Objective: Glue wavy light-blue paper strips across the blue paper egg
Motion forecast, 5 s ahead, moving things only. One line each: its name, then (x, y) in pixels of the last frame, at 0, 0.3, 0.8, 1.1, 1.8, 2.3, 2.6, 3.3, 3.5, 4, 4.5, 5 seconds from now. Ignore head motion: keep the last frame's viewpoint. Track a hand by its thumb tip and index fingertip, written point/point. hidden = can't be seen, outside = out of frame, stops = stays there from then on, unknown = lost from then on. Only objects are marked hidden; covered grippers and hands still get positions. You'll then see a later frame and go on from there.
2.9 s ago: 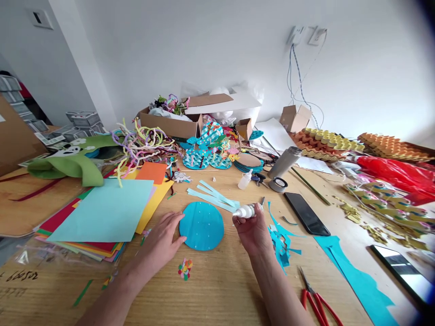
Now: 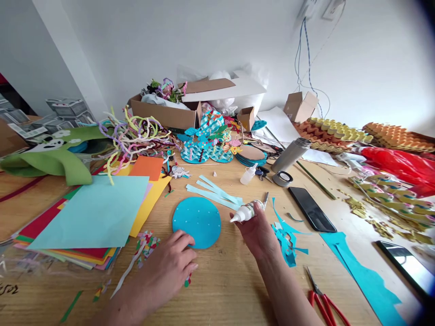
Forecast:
white glue bottle with printed label: (245, 213) (235, 216) (228, 218) (225, 220) (224, 221) stops
left hand: (193, 260)/(196, 267) (192, 253)/(197, 255) (190, 250)/(195, 247) (189, 251)/(195, 249) stops
right hand: (255, 202)/(252, 205) (243, 207)/(238, 212) (229, 212)/(228, 218) (223, 216)/(224, 219) (218, 221)/(220, 221) (217, 223)/(219, 223) stops

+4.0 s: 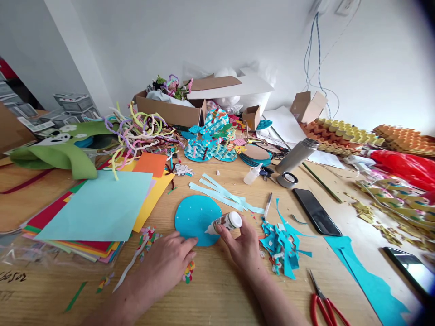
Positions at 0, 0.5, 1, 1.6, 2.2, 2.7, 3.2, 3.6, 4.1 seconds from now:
white glue bottle with printed label: (224, 223) (224, 223) (226, 222) (260, 207) (356, 222) (299, 211) (259, 191) (262, 198) (262, 198)
left hand: (192, 250)/(196, 251) (192, 249)/(197, 248) (192, 250)/(197, 249) (191, 250)/(198, 245) (190, 245)/(198, 239) (195, 245)/(203, 240) (194, 242)/(202, 238) (190, 235)/(197, 230) (189, 234)/(196, 230)
right hand: (217, 225)/(221, 224) (217, 224)/(220, 224) (218, 223)/(221, 224) (263, 206)/(263, 205) (339, 228)/(346, 221) (286, 213)/(286, 205) (254, 195)/(253, 188) (230, 196)/(230, 196) (237, 187)/(236, 189)

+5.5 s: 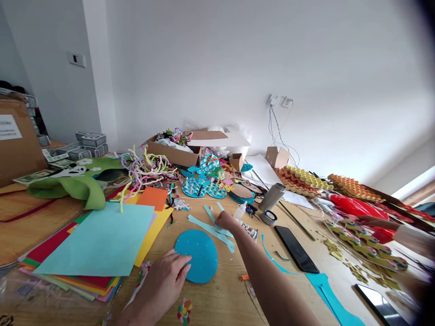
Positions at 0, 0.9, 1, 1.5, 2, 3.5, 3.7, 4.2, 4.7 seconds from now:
light-blue paper strip: hidden (232, 189) (217, 216) (192, 251) (198, 234) (211, 226) (205, 231) (198, 239) (195, 245)
left hand: (187, 263)/(192, 261) (188, 252)/(188, 244) (189, 251)/(187, 241) (184, 244)/(179, 257) (185, 245)/(182, 240) (189, 236)/(187, 231) (195, 231)/(192, 233) (185, 236)/(182, 241) (180, 244)/(179, 249)

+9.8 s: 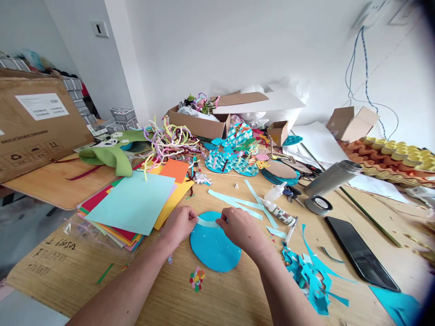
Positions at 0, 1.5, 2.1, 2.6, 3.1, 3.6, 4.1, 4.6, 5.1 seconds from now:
light-blue paper strip: (211, 224) (210, 220) (213, 217) (223, 219) (225, 224) stops
left hand: (196, 219)/(196, 221) (194, 217)/(195, 217) (208, 221)/(212, 215) stops
right hand: (221, 221)/(224, 224) (216, 217)/(218, 225) (216, 214)/(220, 222) (243, 232)/(244, 233) (240, 234)/(245, 241) (241, 234)/(243, 236) stops

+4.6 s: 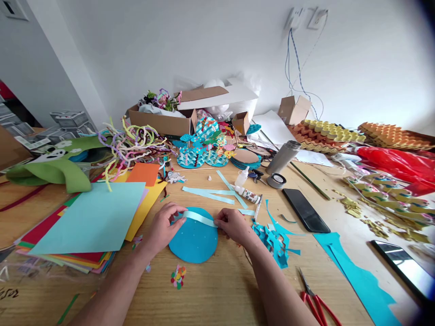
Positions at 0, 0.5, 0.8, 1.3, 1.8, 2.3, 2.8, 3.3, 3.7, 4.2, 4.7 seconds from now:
left hand: (184, 217)/(187, 213) (184, 217)/(187, 213) (185, 217)/(187, 213) (185, 217)/(188, 213) (185, 217)/(187, 214) (185, 217)/(187, 213) (186, 217)/(188, 213) (186, 217)/(188, 213) (186, 218)/(188, 213) (175, 218)/(183, 203) (169, 213)/(170, 217)
right hand: (216, 223)/(218, 224) (216, 223)/(218, 225) (216, 223)/(218, 225) (216, 224)/(217, 225) (216, 223)/(219, 226) (216, 223)/(219, 225) (216, 223)/(219, 226) (216, 221)/(218, 225) (216, 224)/(218, 225) (217, 216)/(220, 224) (215, 213)/(218, 224)

